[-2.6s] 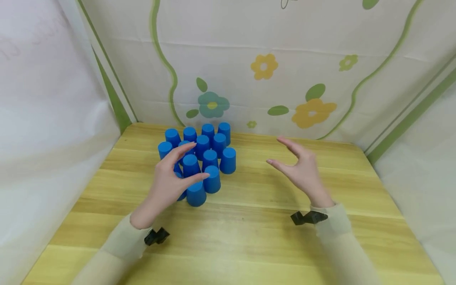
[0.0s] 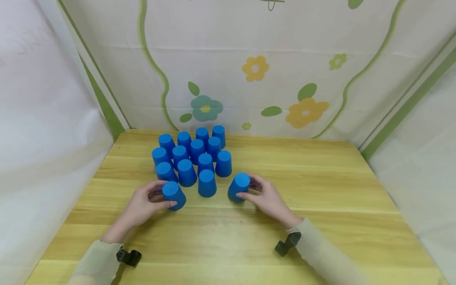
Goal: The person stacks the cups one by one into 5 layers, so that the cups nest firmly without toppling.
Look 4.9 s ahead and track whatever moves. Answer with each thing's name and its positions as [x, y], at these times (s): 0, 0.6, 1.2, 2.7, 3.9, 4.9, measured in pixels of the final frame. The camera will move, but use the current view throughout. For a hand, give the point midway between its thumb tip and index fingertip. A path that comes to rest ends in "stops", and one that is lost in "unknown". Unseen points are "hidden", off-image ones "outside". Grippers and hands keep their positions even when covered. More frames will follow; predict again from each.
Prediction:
blue plastic cup: [174, 196] [174, 195] [180, 198] [283, 180] [302, 156] [307, 158]
blue plastic cup: [239, 188] [290, 167] [311, 157] [323, 158] stops
left hand: [171, 194] [171, 194] [178, 197] [287, 178] [304, 160] [306, 143]
right hand: [240, 187] [292, 165] [316, 154] [330, 155] [329, 155] [339, 143]

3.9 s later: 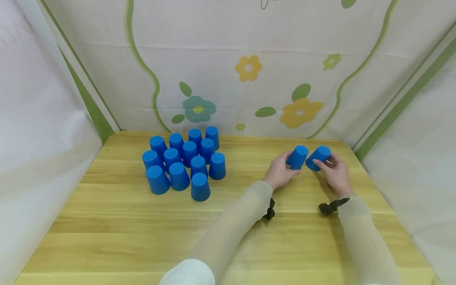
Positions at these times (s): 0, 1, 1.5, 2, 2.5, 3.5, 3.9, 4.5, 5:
blue plastic cup: [297, 158] [308, 160] stops
blue plastic cup: [217, 165] [217, 165] [217, 165] [217, 165] [217, 165] [217, 165] [217, 166] [220, 166] [231, 166]
left hand: [299, 161] [301, 144] [288, 121] [258, 120] [234, 145] [197, 182] stops
right hand: [323, 155] [333, 144] [317, 131] [293, 136] [262, 149] [225, 167] [216, 160] [218, 158] [229, 158]

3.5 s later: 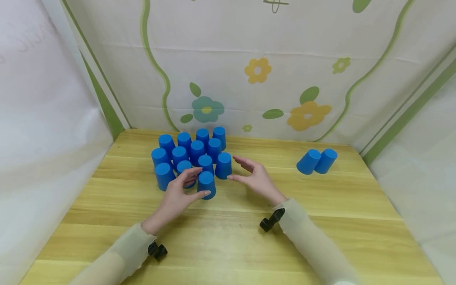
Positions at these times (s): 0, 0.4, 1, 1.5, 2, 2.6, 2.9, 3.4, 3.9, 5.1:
blue plastic cup: [207, 185] [210, 185] [210, 187] [211, 187] [211, 188] [211, 187] [211, 187] [223, 190] [252, 178] [278, 159]
blue plastic cup: [224, 165] [225, 165] [228, 165] [238, 165] [251, 164] [272, 162] [283, 160] [292, 161] [293, 161] [296, 162]
left hand: [204, 181] [206, 181] [205, 183] [206, 183] [205, 183] [206, 183] [206, 183] [219, 186] [250, 173] [280, 153]
right hand: [231, 167] [222, 160] [225, 158] [236, 159] [249, 157] [273, 155] [285, 151] [295, 152] [297, 152] [302, 152]

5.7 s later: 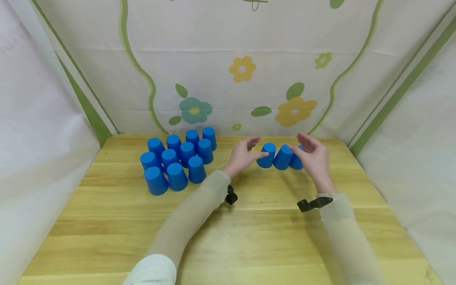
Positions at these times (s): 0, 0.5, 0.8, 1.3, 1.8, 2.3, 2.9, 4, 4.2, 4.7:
blue plastic cup: [197, 169] [197, 169] [197, 169] [197, 169] [197, 169] [194, 170] [194, 168] [215, 163] [222, 161] [236, 157]
left hand: [265, 145] [238, 138] [209, 149] [178, 161] [175, 165] [178, 169] [183, 177] stops
right hand: [295, 139] [289, 137] [280, 141] [250, 147] [222, 154] [199, 161] [193, 161] [215, 156] [221, 154] [237, 149]

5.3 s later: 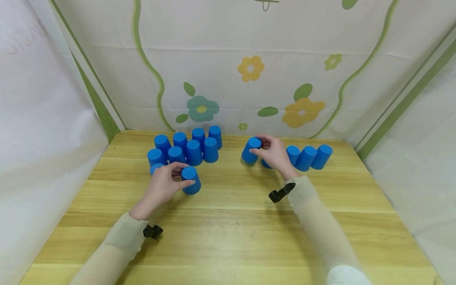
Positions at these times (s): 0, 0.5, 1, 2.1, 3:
blue plastic cup: [191, 180] [191, 180] [191, 180] [207, 164] [260, 133]
right hand: [253, 143] [255, 146] [253, 144] [255, 153] [259, 175]

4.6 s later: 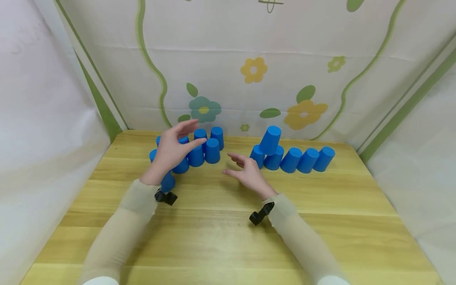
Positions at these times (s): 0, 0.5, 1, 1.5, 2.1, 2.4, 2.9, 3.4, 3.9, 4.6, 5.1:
blue plastic cup: [167, 183] [167, 183] [164, 178] [165, 177] [164, 177] [165, 178] [165, 178] [165, 178] [166, 178] [210, 168] [272, 144]
blue plastic cup: [212, 150] [212, 150] [212, 151] [213, 154] [223, 165] [232, 166] [255, 170] [295, 166] [327, 152] [330, 144] [330, 144]
left hand: [200, 131] [161, 161] [160, 170] [160, 171] [160, 171] [160, 171] [160, 172] [160, 172] [160, 172] [207, 166] [274, 140]
right hand: [225, 163] [218, 159] [211, 144] [212, 147] [221, 159] [231, 161] [258, 164] [302, 161] [336, 145] [340, 135] [339, 134]

